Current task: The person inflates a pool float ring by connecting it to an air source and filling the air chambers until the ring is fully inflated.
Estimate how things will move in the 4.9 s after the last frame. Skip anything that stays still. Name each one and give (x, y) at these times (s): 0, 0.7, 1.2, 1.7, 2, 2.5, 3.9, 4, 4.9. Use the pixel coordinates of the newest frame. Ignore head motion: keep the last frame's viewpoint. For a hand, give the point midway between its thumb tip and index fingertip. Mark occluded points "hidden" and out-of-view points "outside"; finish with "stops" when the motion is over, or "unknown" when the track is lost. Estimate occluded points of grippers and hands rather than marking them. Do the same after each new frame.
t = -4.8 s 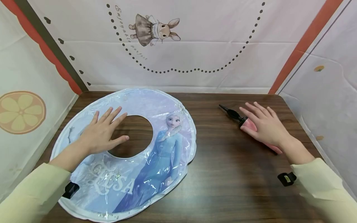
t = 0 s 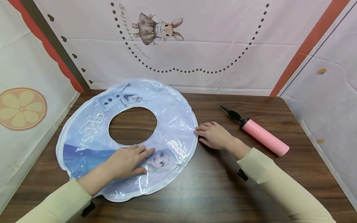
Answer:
blue Elsa pool float ring: (127, 139) (134, 136) (134, 137) (133, 137) (131, 139) stops
left hand: (148, 162) (137, 158) (147, 156) (150, 159) (144, 162) (147, 159) (177, 129) (179, 128) (182, 129)
right hand: (195, 136) (190, 165) (195, 142) (197, 141) (194, 149) (194, 145) (184, 129) stops

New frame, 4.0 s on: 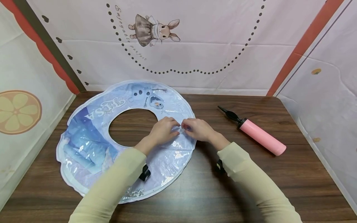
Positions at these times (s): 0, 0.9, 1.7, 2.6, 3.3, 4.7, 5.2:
pink hand pump with black nozzle: (254, 131) (254, 131) (254, 131) (254, 131) (254, 131) (253, 131) (237, 128)
right hand: (182, 130) (182, 129) (183, 129) (185, 136) (183, 134) (254, 133) (242, 130)

